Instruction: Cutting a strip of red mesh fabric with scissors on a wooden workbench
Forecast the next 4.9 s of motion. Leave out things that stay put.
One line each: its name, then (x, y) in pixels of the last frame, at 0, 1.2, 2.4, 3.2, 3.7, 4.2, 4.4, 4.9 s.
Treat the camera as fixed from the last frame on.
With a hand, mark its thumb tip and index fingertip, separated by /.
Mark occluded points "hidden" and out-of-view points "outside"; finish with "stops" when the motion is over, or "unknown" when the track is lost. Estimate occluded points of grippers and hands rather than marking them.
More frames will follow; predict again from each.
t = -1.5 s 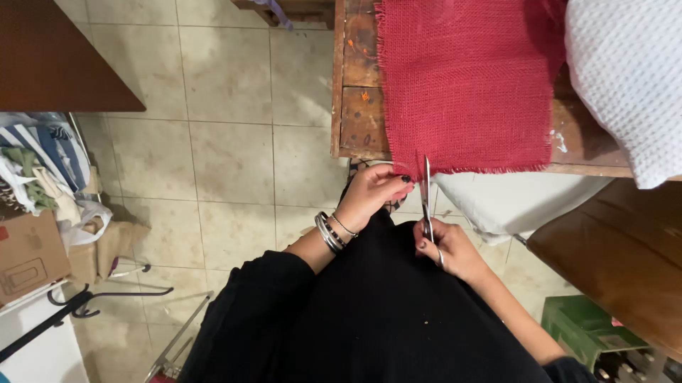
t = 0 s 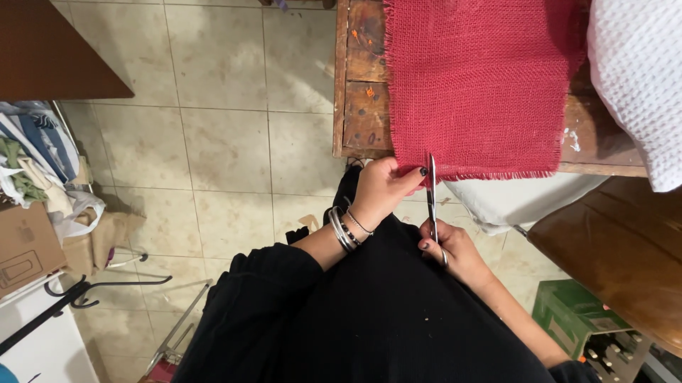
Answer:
silver metal scissors: (433, 202) (436, 204) (437, 195) (437, 186) (439, 171) (439, 175) (442, 164) (441, 163)
large red mesh fabric sheet: (477, 87) (481, 87) (481, 84) (482, 81) (482, 69) (481, 64) (486, 60) (485, 57)
left hand: (424, 171)/(416, 177) (425, 171)/(419, 177) (430, 171)/(422, 181) (436, 176)/(424, 185) (429, 182)/(413, 191) (415, 172)/(396, 132) (421, 180)/(426, 155) (418, 180)/(423, 158)
right hand: (419, 242)/(426, 244) (422, 243)/(431, 244) (421, 235)/(431, 239) (422, 223)/(430, 228) (423, 208)/(428, 220) (424, 213)/(430, 221) (425, 201)/(429, 214) (426, 202)/(435, 213)

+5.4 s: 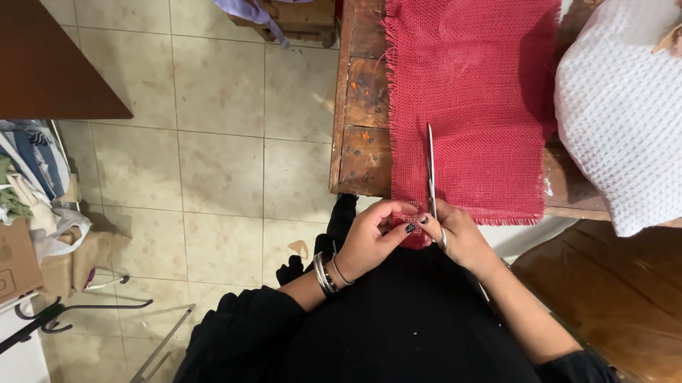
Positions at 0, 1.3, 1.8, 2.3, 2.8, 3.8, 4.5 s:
silver metal scissors: (432, 184) (434, 168) (437, 137) (434, 143) (439, 141) (435, 109) (440, 101)
large red mesh fabric sheet: (470, 110) (475, 91) (477, 87) (474, 87) (474, 85) (478, 80) (479, 78)
red mesh fabric strip: hidden hidden (408, 193) (403, 186) (400, 180) (400, 167) (396, 157)
left hand: (416, 225)/(414, 207) (411, 228)/(414, 210) (412, 232)/(416, 213) (410, 231)/(412, 210) (406, 231)/(409, 206) (402, 236)/(403, 212) (399, 232)/(400, 209)
right hand: (418, 213)/(424, 226) (418, 201)/(424, 214) (423, 167)/(423, 186) (420, 176)/(421, 190) (426, 167)/(423, 189) (421, 141)/(418, 155) (424, 132)/(421, 152)

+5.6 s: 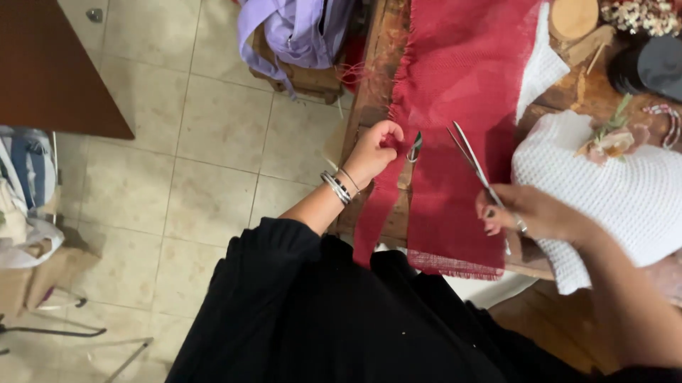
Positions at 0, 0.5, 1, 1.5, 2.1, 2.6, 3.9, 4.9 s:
silver metal scissors: (481, 176) (466, 134) (459, 129) (452, 126) (462, 146) (465, 155) stops
large red mesh fabric sheet: (464, 119) (464, 82) (460, 72) (458, 74) (472, 83) stops
red mesh fabric strip: (383, 194) (391, 191) (390, 193) (388, 194) (435, 174) (483, 196) (593, 258) (585, 265)
left hand: (390, 156)/(402, 141) (398, 162)/(414, 133) (396, 160)/(415, 125) (395, 160)/(414, 126) (440, 183)/(413, 108) (475, 179)/(485, 170) (516, 224)/(525, 222) (541, 266)/(559, 263)
right hand: (484, 213)/(481, 219) (485, 154)/(496, 158) (481, 153)/(496, 149) (468, 150)/(483, 147) (478, 188)/(493, 153) (524, 188)/(516, 180) (640, 255)/(632, 259) (633, 256)/(630, 251)

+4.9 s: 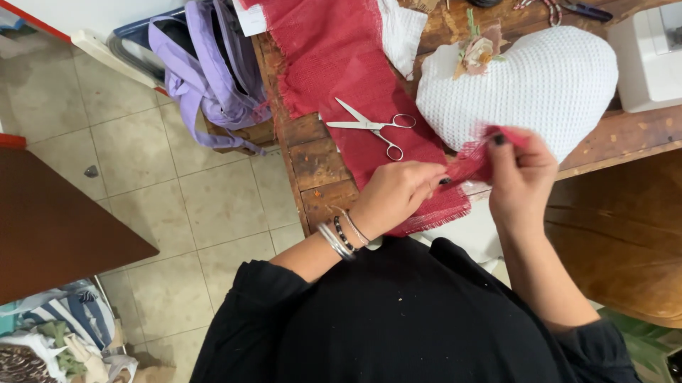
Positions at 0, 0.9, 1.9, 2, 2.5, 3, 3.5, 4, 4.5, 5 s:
silver metal scissors: (372, 127) (372, 127) (371, 126) (378, 127) (461, 145) (447, 120) (426, 164) (397, 156) (401, 153) (402, 153)
red mesh fabric strip: (472, 162) (482, 166) (329, 184) (330, 181) (303, 149) (364, 148) (298, 138) (337, 118) (331, 121) (337, 117)
left hand: (437, 181)/(451, 171) (452, 207)/(442, 196) (328, 198)/(327, 165) (327, 192)/(328, 172) (341, 156)/(326, 136) (368, 159)/(350, 129) (343, 149)/(319, 121) (369, 129)/(339, 98) (368, 129)/(332, 96) (372, 128)/(339, 98)
right hand: (503, 134)/(501, 132) (538, 123)/(542, 126) (398, 138)/(393, 127) (399, 140)/(404, 128) (480, 203)/(436, 164) (388, 163)/(412, 150) (426, 206)/(418, 190) (391, 222)/(386, 186) (390, 215)/(394, 190) (386, 215)/(395, 195)

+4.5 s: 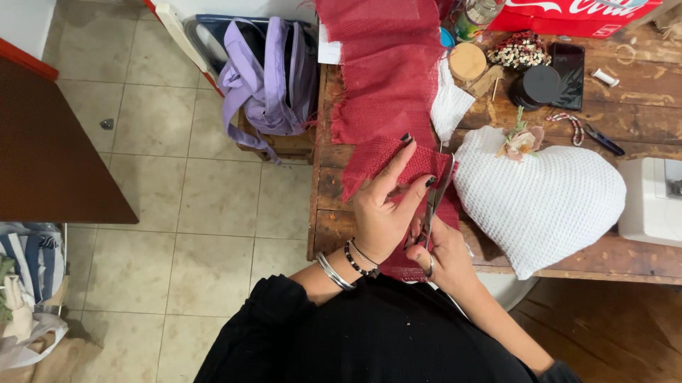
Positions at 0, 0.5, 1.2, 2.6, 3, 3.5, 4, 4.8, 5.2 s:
silver metal scissors: (433, 207) (436, 207) (442, 212) (453, 232) (452, 236) (455, 235) (457, 241) (451, 252) (450, 259)
red mesh fabric strip: (400, 162) (403, 160) (414, 162) (423, 169) (429, 169) (440, 169) (438, 176) (452, 192) (453, 203)
left hand: (427, 179)/(410, 143) (428, 179)/(412, 146) (435, 182)/(420, 147) (442, 200)/(453, 158) (438, 200)/(460, 160) (441, 211)/(476, 176) (434, 211)/(475, 175) (425, 228)/(474, 218) (417, 227)/(471, 226)
right hand: (409, 259)/(415, 238) (405, 257)/(415, 243) (409, 262)/(421, 249) (427, 286)/(441, 271) (432, 291)/(444, 275) (437, 296)/(443, 269) (440, 304)/(449, 280) (442, 308)/(460, 294) (449, 312)/(467, 300)

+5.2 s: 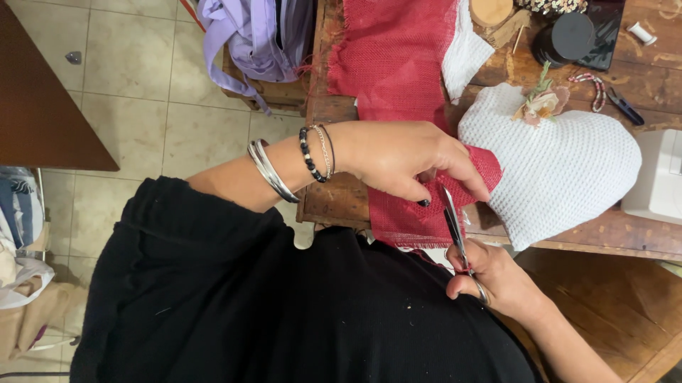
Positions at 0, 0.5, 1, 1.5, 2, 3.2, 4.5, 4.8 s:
silver metal scissors: (456, 234) (454, 238) (473, 232) (467, 224) (471, 213) (466, 206) (492, 207) (491, 210)
red mesh fabric strip: (469, 172) (471, 179) (470, 161) (499, 182) (478, 150) (486, 165) (497, 166) (492, 160)
left hand: (423, 198)/(487, 200) (421, 204)/(486, 209) (450, 174)/(491, 176) (483, 182)/(479, 158) (462, 164)/(456, 137) (473, 186)/(473, 158) (485, 191)/(511, 167) (479, 187)/(511, 153)
right hand: (446, 285)/(465, 273) (445, 292)/(461, 281) (471, 288)/(466, 274) (455, 286)/(442, 247) (462, 269)/(444, 254) (443, 257)/(440, 246) (465, 271)/(452, 253) (462, 267)/(460, 253)

